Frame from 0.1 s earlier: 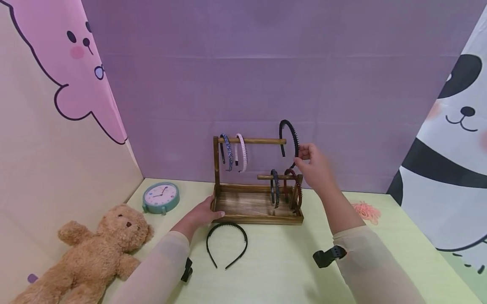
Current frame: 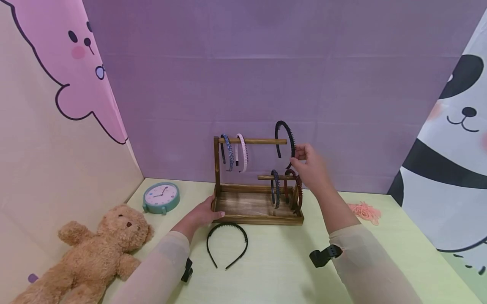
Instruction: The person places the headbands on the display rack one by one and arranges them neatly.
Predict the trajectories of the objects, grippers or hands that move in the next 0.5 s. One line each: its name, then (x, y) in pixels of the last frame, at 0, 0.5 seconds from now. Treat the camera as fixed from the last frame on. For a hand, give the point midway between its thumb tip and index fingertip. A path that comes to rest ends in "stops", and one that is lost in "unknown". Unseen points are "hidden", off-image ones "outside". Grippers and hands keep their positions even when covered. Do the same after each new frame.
black toothed headband: (286, 140) (269, 143)
right hand: (300, 153) (280, 155)

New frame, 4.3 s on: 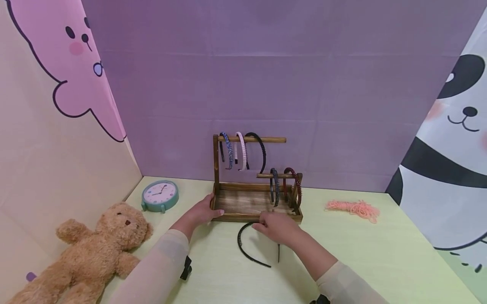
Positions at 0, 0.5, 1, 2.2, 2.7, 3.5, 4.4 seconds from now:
black toothed headband: (255, 241) (258, 240) (255, 240) (261, 189) (287, 158) (307, 137) (276, 142)
right hand: (265, 225) (255, 249) (257, 244) (282, 196) (304, 171) (318, 149) (289, 150)

